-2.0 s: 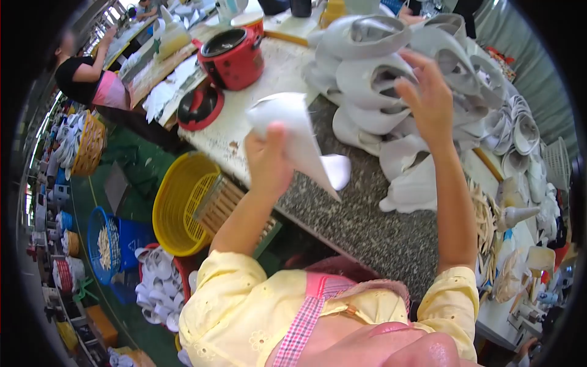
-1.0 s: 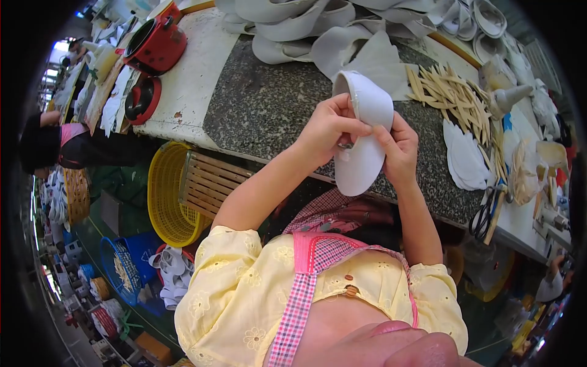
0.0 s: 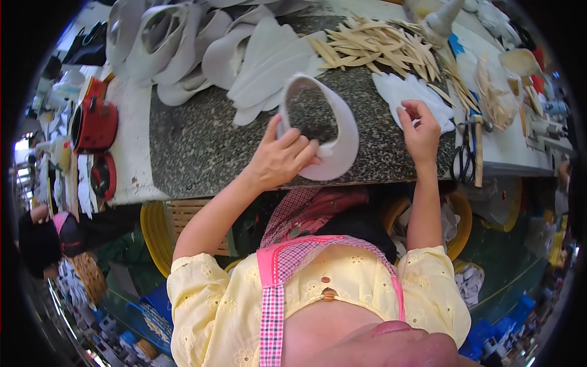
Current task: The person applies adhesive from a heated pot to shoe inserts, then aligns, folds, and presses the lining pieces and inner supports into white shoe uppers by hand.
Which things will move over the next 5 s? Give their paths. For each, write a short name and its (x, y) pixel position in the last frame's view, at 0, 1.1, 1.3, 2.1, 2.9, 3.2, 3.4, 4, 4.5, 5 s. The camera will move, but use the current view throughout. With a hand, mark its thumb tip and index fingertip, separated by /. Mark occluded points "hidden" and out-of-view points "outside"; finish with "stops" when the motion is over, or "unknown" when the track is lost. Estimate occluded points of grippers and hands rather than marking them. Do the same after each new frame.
white shoe upper: (326, 133) (319, 112) (319, 112) (319, 112) (320, 118) (343, 122) (353, 127) (347, 155) (373, 126) (377, 112)
small white crescent toe insert: (417, 101) (462, 90) (441, 131) (323, 148) (321, 145) (346, 161) (360, 174) hidden hidden hidden
left hand: (310, 160)/(307, 146) (405, 133)/(398, 90) (430, 129)/(420, 77) (307, 150)/(299, 139) (302, 148)/(296, 120) (315, 164)/(323, 141) (325, 182)/(336, 156) (318, 154)/(324, 141) (328, 129)/(349, 91) (362, 160)/(356, 118)
right hand: (399, 111)/(405, 105) (480, 116)/(478, 122) (462, 130)/(461, 130) (351, 140)/(360, 142) (343, 138)/(355, 135) (370, 141)/(367, 126) (372, 158)/(365, 138) (366, 158)/(359, 150) (369, 151)/(347, 141) (387, 123)/(374, 113)

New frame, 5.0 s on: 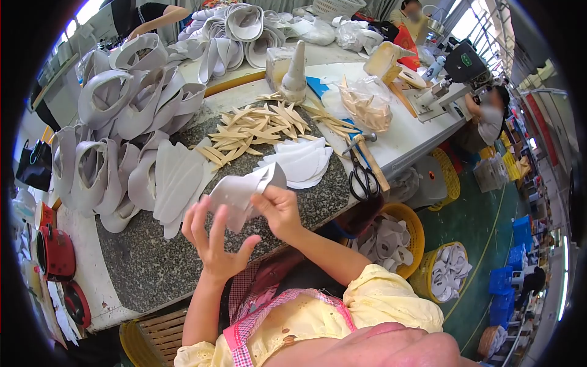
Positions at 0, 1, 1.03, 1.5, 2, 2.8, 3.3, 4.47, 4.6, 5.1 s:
white shoe upper: (244, 193) (226, 206) (225, 207) (220, 160) (267, 216) (242, 201) (229, 199) stops
long white heel support insert: hidden hidden hidden hidden hidden hidden (167, 186) (35, 260) (42, 260) (41, 250)
left hand: (249, 230)/(224, 206) (180, 192)/(189, 194) (179, 192)/(189, 194) (182, 195)/(189, 194) (234, 256)/(239, 243) (228, 220)/(223, 208) (160, 223)/(163, 211) (34, 273)/(34, 271) (41, 267)/(40, 263) (47, 251)/(44, 253)
right hand: (253, 197)/(245, 194) (246, 187)/(238, 183) (247, 187)/(238, 183) (240, 176)/(233, 172) (258, 246)/(250, 238) (255, 227)/(250, 212) (222, 270)/(206, 256) (178, 277)/(159, 267) stops

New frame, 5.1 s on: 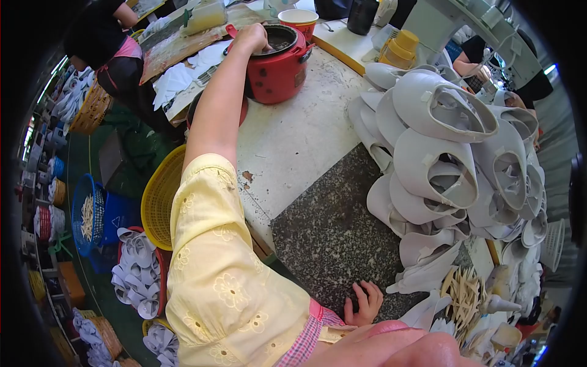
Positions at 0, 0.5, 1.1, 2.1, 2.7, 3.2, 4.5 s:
white shoe upper: (425, 312) (425, 312) (425, 312) (425, 312) (425, 312) (420, 314) (397, 321)
long white heel support insert: (267, 39) (273, 32) hidden (209, 45) (467, 340) (437, 351) (395, 356)
left hand: (269, 49)/(263, 42) (258, 16)/(252, 19) (273, 43)/(268, 39) (200, 49)/(212, 44) (454, 342)/(453, 342) (406, 337)/(411, 314) (389, 335)/(407, 327)
right hand: (349, 300)/(355, 286) (350, 300)/(355, 286) (348, 301)/(354, 287) (360, 322)/(368, 317) (456, 335)/(470, 332) (421, 354)/(430, 356) (402, 355)/(406, 354)

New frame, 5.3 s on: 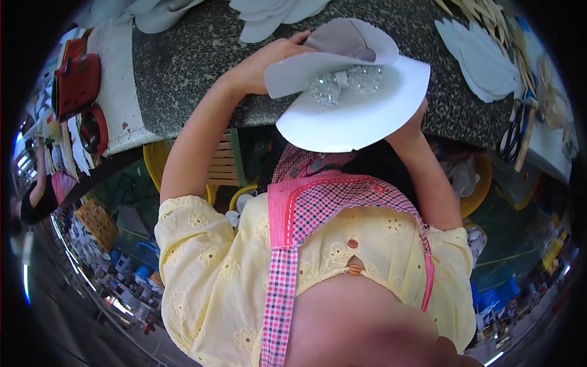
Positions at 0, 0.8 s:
white shoe upper: (349, 87) (372, 56)
left hand: (309, 81)/(332, 65) (324, 73)/(346, 53)
right hand: (366, 90)/(369, 79) (369, 80)/(370, 66)

